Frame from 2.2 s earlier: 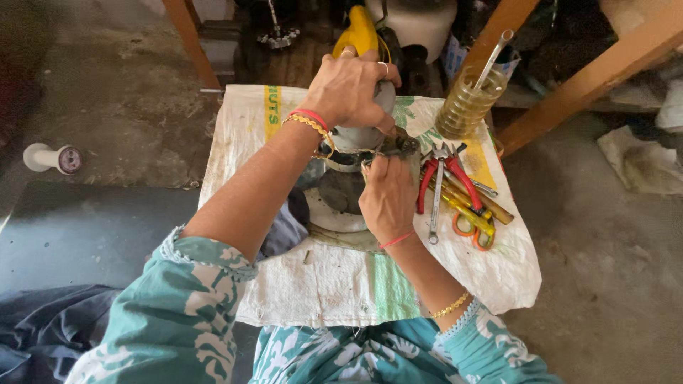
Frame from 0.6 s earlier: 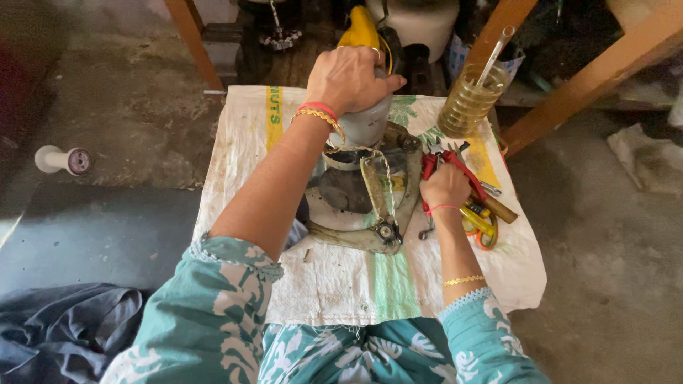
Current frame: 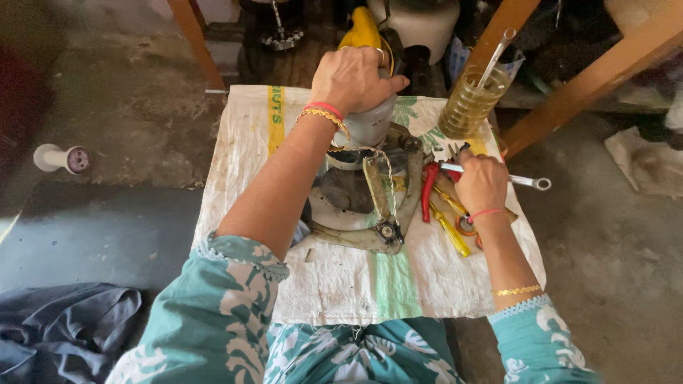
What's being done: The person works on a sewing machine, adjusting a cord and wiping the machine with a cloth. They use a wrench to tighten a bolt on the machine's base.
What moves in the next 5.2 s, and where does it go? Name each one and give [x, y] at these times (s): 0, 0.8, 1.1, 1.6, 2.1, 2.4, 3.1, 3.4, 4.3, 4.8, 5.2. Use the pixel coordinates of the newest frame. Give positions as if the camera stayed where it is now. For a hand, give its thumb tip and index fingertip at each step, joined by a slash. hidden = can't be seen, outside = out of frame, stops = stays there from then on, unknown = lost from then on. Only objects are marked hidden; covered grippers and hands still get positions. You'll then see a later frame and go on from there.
long silver ring wrench: [491, 176] [441, 173] [439, 167] [418, 190] [420, 194] [435, 172] [409, 205] [436, 175] [405, 199] [437, 173] [445, 148]
right hand: [465, 169]/[466, 165] [417, 174]/[417, 167] [410, 170]/[407, 165] [393, 183]/[393, 185] [406, 189]/[402, 186] [412, 171]/[406, 163] [398, 193]/[393, 194] [407, 174]/[407, 170] [397, 191]/[394, 198] [409, 175]/[407, 170] [415, 165]/[419, 164]

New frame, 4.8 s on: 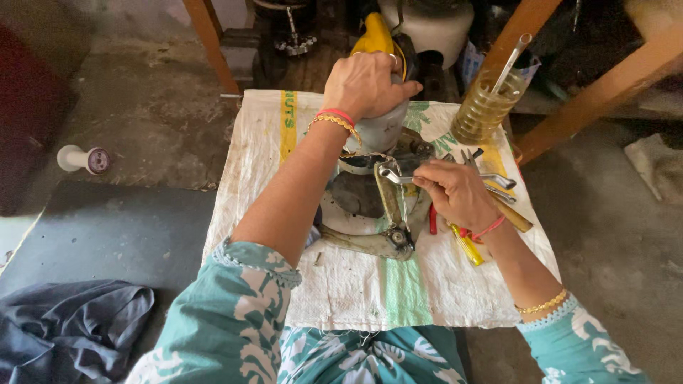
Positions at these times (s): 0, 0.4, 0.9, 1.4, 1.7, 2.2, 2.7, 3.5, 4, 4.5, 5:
long silver ring wrench: [448, 178] [457, 153] [406, 212] [447, 173] [453, 157] [456, 131] [405, 203] [407, 210] [448, 174] [409, 201] [457, 190]
right hand: [419, 180]/[418, 174] [425, 169]/[429, 168] [395, 204]/[394, 214] [417, 176]/[420, 173] [429, 169]/[425, 165] [422, 154]/[419, 154] [398, 192]/[399, 203] [400, 196]/[397, 207] [414, 175]/[424, 176] [397, 190]/[398, 205] [444, 171]/[447, 175]

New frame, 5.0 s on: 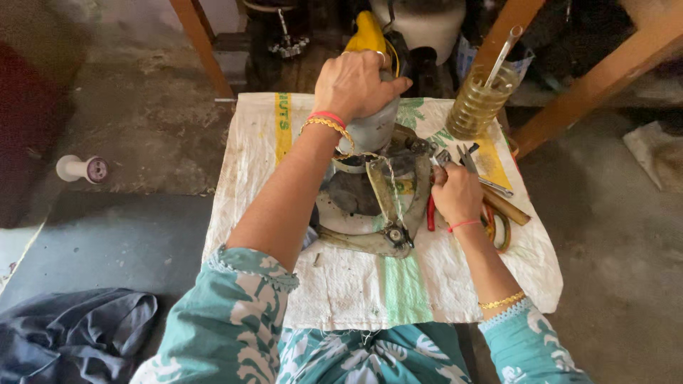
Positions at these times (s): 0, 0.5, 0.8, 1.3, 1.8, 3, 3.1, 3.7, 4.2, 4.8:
long silver ring wrench: [452, 187] [442, 199] stops
twisted white electrical cord: [386, 162] [366, 155] [367, 156] [368, 157] [371, 157] [377, 159] stops
left hand: [410, 81]/[387, 66] [412, 119]/[391, 68] [378, 148]/[388, 79] [376, 133]/[394, 74] [400, 124]/[380, 58] [315, 145]/[353, 125] [315, 144]/[357, 123] [317, 149]/[357, 126] [320, 150]/[356, 129] [322, 150]/[365, 129]
right hand: [439, 168]/[442, 172] [366, 164]/[380, 162] [366, 164]/[377, 170] [375, 165]/[384, 165] [378, 169]/[382, 169] [376, 164]/[386, 168] [377, 164]/[385, 168] [369, 165]/[381, 166] [374, 163]/[378, 176] [377, 169]/[385, 175]

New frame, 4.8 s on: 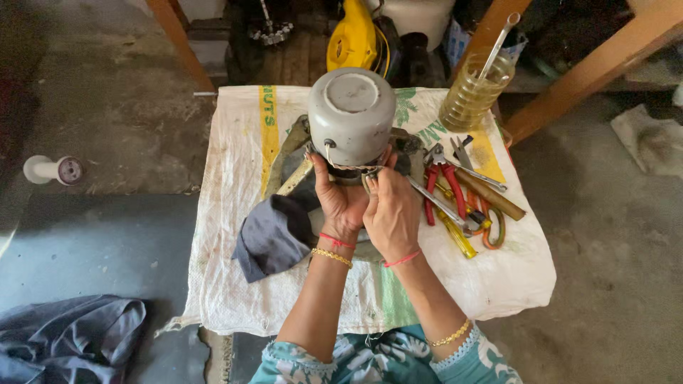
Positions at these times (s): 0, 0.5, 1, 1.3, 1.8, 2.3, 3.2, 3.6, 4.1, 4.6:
twisted white electrical cord: [369, 167] [369, 167] [369, 167] [369, 167] [369, 167] [369, 167] [369, 167] [369, 167] [385, 169] [399, 165]
left hand: [311, 158]/[355, 133] [311, 158]/[351, 135] [312, 159]/[350, 137] [312, 159]/[355, 137] [311, 159]/[352, 135] [310, 158]/[346, 136] [314, 158]/[348, 135] [314, 156]/[348, 132] [348, 168]/[329, 154] [385, 173]/[382, 105]
right hand: [369, 178]/[378, 184] [371, 173]/[375, 180] [371, 171]/[374, 180] [369, 180]/[382, 182] [369, 181]/[379, 184] [367, 179]/[377, 182] [371, 181]/[382, 181] [372, 172]/[378, 177] [394, 171]/[396, 164] [395, 169]/[397, 162]

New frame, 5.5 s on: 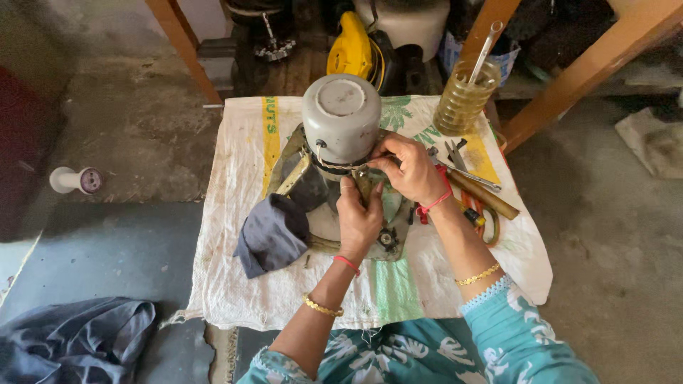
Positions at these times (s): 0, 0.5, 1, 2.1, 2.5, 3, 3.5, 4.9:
twisted white electrical cord: [376, 161] [367, 161] [377, 161] [390, 170] stops
left hand: [379, 185]/[364, 186] [375, 193]/[364, 190] [364, 194]/[356, 188] [372, 157]/[396, 130] [350, 178]/[373, 152] [362, 169]/[375, 151] [366, 157]/[375, 155] [370, 173]/[379, 142]
right hand: [373, 161]/[379, 158] [379, 158]/[381, 155] [384, 168]/[395, 163] [356, 187]/[362, 192] [355, 186]/[362, 193] [353, 187]/[358, 186] [366, 180]/[370, 195] [374, 169]/[364, 185]

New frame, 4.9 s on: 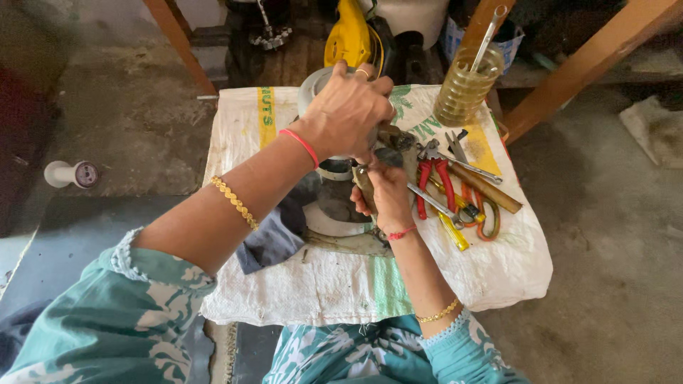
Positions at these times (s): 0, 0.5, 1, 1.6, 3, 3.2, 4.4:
long silver ring wrench: [428, 198] [428, 198] [428, 198] [428, 198] [420, 197] [419, 197] [442, 189]
left hand: [367, 164]/[376, 132] [357, 161]/[376, 123] [360, 156]/[374, 126] [372, 144]/[384, 116] [366, 127]/[356, 70] [368, 127]/[356, 71] [382, 109]/[353, 61]
right hand: [371, 160]/[361, 176] [365, 171]/[356, 176] [360, 168]/[353, 181] [346, 192]/[350, 186] [416, 198]/[419, 189] [417, 196]/[421, 191] [446, 187]/[453, 190]

